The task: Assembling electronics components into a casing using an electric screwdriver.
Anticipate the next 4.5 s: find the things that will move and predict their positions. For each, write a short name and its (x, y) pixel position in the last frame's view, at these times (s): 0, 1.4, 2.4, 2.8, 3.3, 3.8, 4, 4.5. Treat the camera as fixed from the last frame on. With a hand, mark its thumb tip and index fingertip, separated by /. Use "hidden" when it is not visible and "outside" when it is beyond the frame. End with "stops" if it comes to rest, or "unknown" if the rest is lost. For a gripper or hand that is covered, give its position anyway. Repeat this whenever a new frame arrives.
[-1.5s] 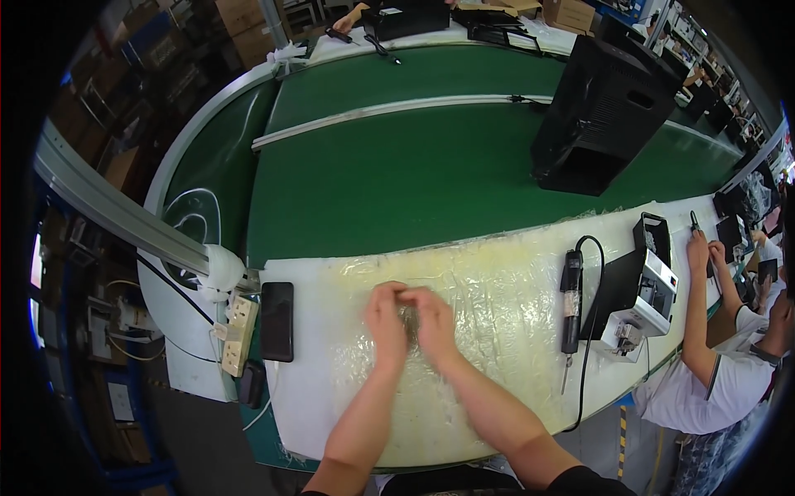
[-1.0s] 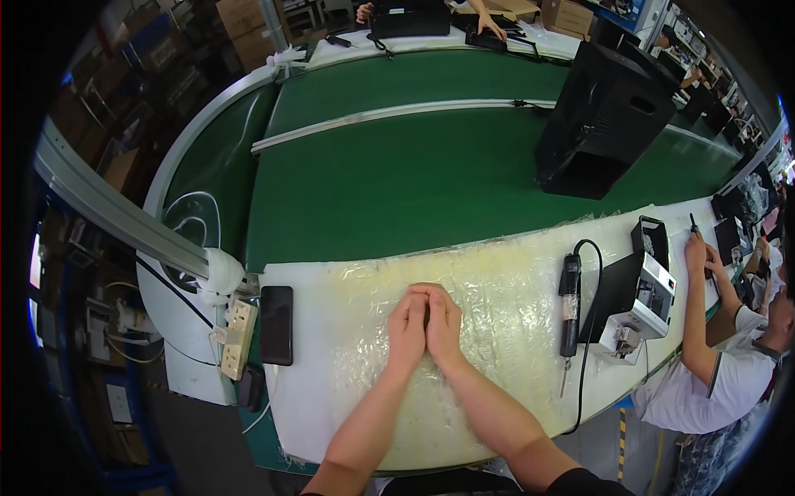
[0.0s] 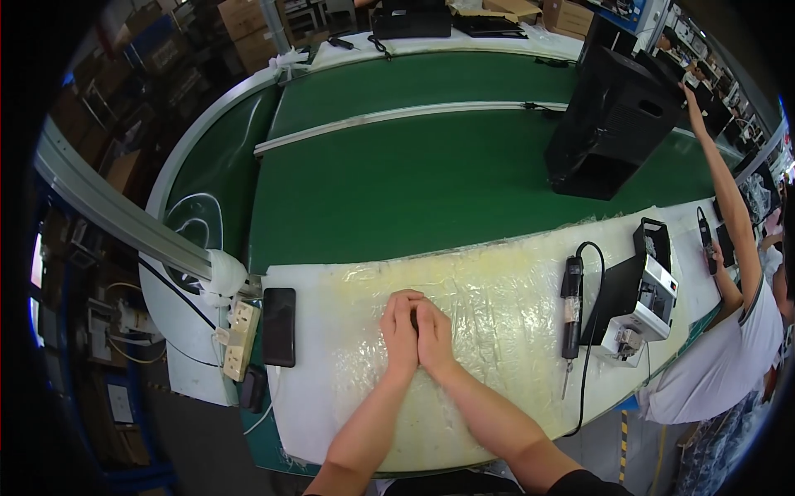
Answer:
left hand: (400, 297)/(418, 299) (393, 294)/(409, 295) (404, 297)/(421, 297) (418, 300)/(432, 299) (396, 294)/(416, 294) stops
right hand: (422, 304)/(406, 308) (438, 294)/(420, 293) (420, 303)/(407, 309) (436, 294)/(418, 294) (422, 300)/(411, 302) (442, 293)/(423, 293) (422, 303)/(405, 311) (447, 292)/(424, 292)

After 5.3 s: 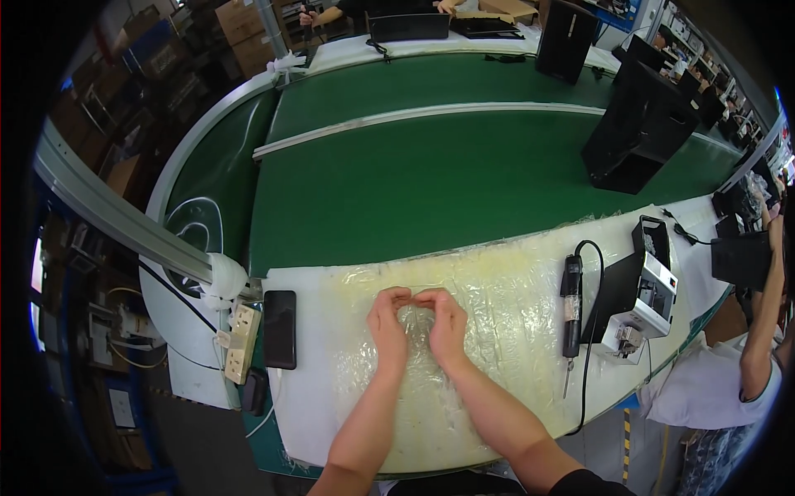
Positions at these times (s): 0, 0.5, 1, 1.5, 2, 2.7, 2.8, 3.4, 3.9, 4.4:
left hand: (390, 295)/(410, 295) (418, 301)/(436, 302) (392, 296)/(413, 295) (400, 296)/(419, 297) (407, 298)/(424, 298) (407, 297)/(426, 300) (391, 295)/(412, 293) (408, 297)/(425, 298) (391, 295)/(410, 290) (390, 292)/(418, 293)
right hand: (439, 296)/(418, 299) (442, 294)/(421, 293) (446, 292)/(426, 294) (425, 302)/(406, 309) (444, 292)/(424, 294) (442, 293)/(422, 295) (445, 293)/(425, 294) (447, 293)/(429, 293) (437, 294)/(418, 296) (422, 298)/(404, 302)

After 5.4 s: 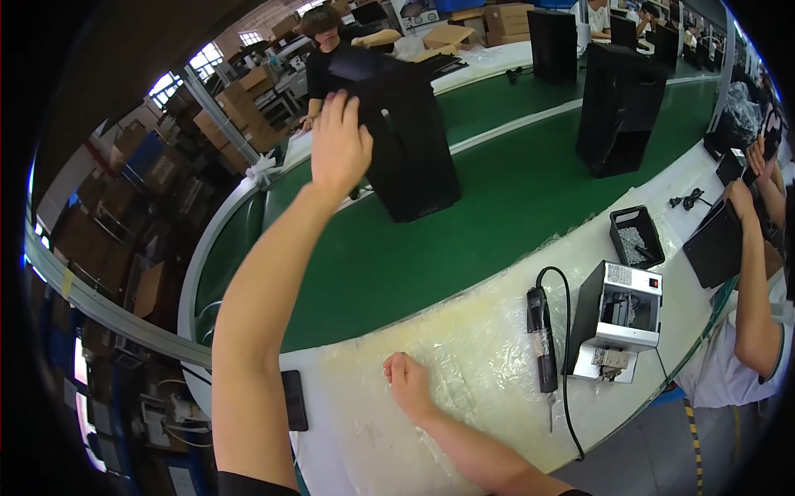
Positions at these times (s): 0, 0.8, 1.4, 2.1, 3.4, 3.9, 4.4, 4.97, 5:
black corded electric screwdriver: (542, 342) (542, 342) (542, 342) (556, 320) (680, 368) (550, 371) (509, 360) (678, 336) (672, 337)
black vented casing with power cord: (400, 139) (474, 241) (361, 388) (409, 418) (375, 470) (364, 464) (363, 476) (414, 451) (412, 451)
left hand: (364, 131)/(357, 105) (457, 161)/(435, 180) (224, 374)/(247, 392) (298, 387)/(300, 416) (491, 387)/(478, 356) (496, 384)/(480, 360) (495, 386)/(474, 369) (370, 425)/(361, 398) (366, 426)/(357, 399)
right hand: (397, 356)/(388, 370) (435, 326)/(420, 334) (505, 320)/(484, 305) (533, 312)/(554, 302) (745, 376)/(758, 254) (575, 415)/(610, 179) (465, 398)/(519, 234) (692, 322)/(713, 301) (689, 324)/(711, 304)

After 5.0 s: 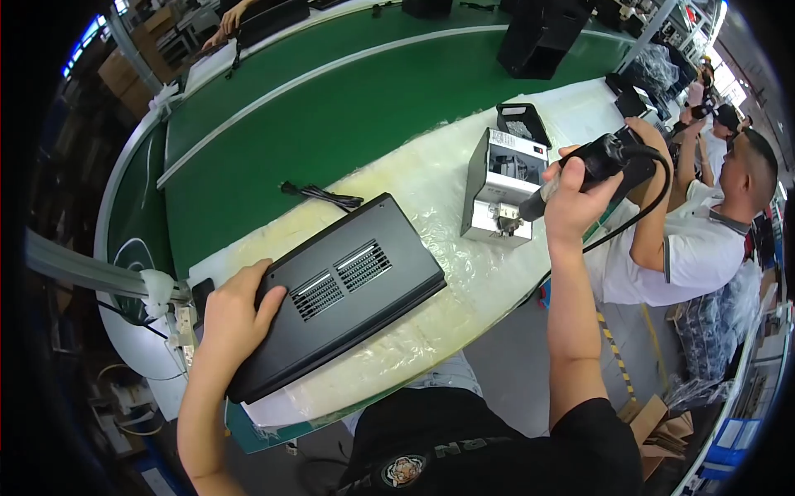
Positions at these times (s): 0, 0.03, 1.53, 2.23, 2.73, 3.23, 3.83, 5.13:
black corded electric screwdriver: (565, 180) (560, 182) (162, 225) (570, 183) (551, 179) outside hidden (562, 187)
black vented casing with power cord: (333, 298) (331, 299) (292, 327) (321, 302) (262, 303) (349, 207) (349, 204) (339, 194)
left hand: (285, 289)/(273, 263) (281, 291)/(269, 265) (296, 291)/(275, 272) (180, 324)/(208, 324) (227, 147)/(229, 137) (404, 108)/(362, 82) (406, 108)/(359, 87) (240, 218)/(245, 204)
right hand: (574, 158)/(593, 147) (572, 160)/(591, 150) (135, 265)/(134, 142) (587, 147)/(605, 139) (571, 150)/(581, 143) unknown

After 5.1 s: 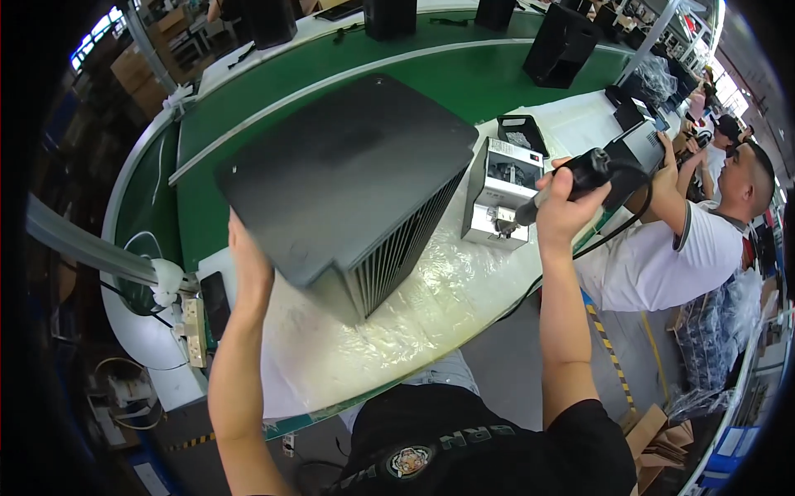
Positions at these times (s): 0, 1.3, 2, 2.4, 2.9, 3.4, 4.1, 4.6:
black corded electric screwdriver: (556, 190) (314, 83) (305, 91) (561, 159) (533, 202) (226, 213) (190, 223) (523, 185)
black vented casing with power cord: (350, 192) (356, 242) (356, 242) (362, 228) (359, 235) (354, 257) (353, 262) (355, 237)
left hand: (257, 209)/(262, 198) (353, 212)/(336, 186) (350, 212)/(335, 190) (266, 302)/(264, 293) (310, 290)/(292, 277) (311, 288)/(298, 278) (314, 291)/(298, 280) (302, 295)/(284, 280)
right hand: (567, 166)/(583, 161) (288, 45)/(321, 29) (276, 64)/(298, 52) (594, 112)/(591, 98) (543, 168)/(553, 153) (187, 188)/(229, 69) (167, 244)/(190, 140) (555, 135)/(567, 100)

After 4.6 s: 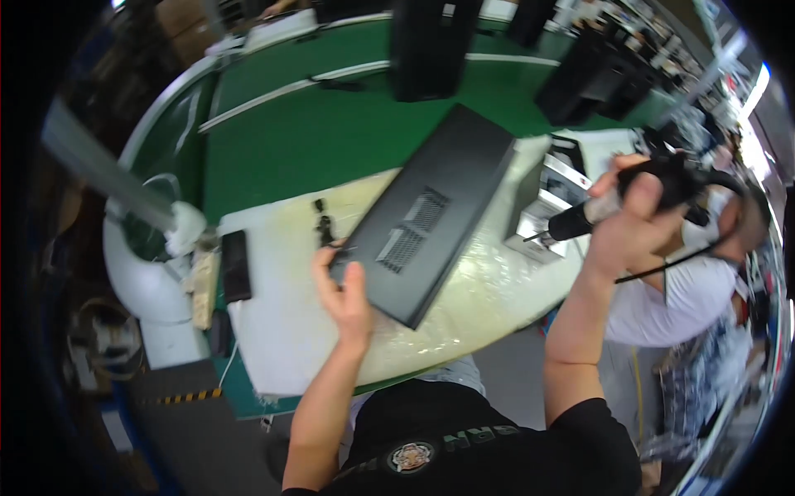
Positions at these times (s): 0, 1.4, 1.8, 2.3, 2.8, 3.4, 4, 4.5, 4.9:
black corded electric screwdriver: (609, 202) (306, 182) (299, 181) (607, 215) (562, 238) (499, 263) (479, 230) stops
black vented casing with power cord: (425, 217) (406, 261) (403, 261) (425, 210) (364, 159) (392, 46) (406, 39) stops
left hand: (352, 266)/(334, 247) (373, 263)/(355, 247) (361, 271)/(351, 250) (313, 237)/(349, 238) (327, 227)/(350, 204) (351, 38)/(363, 46) (360, 219)/(364, 214) stops
right hand: (646, 169)/(654, 142) (252, 209)/(332, 38) (268, 223)/(302, 57) (698, 208)/(678, 126) (591, 205)/(578, 197) (492, 232)/(496, 229) (430, 192)/(440, 173) (366, 207)/(359, 208) (363, 207)/(358, 207)

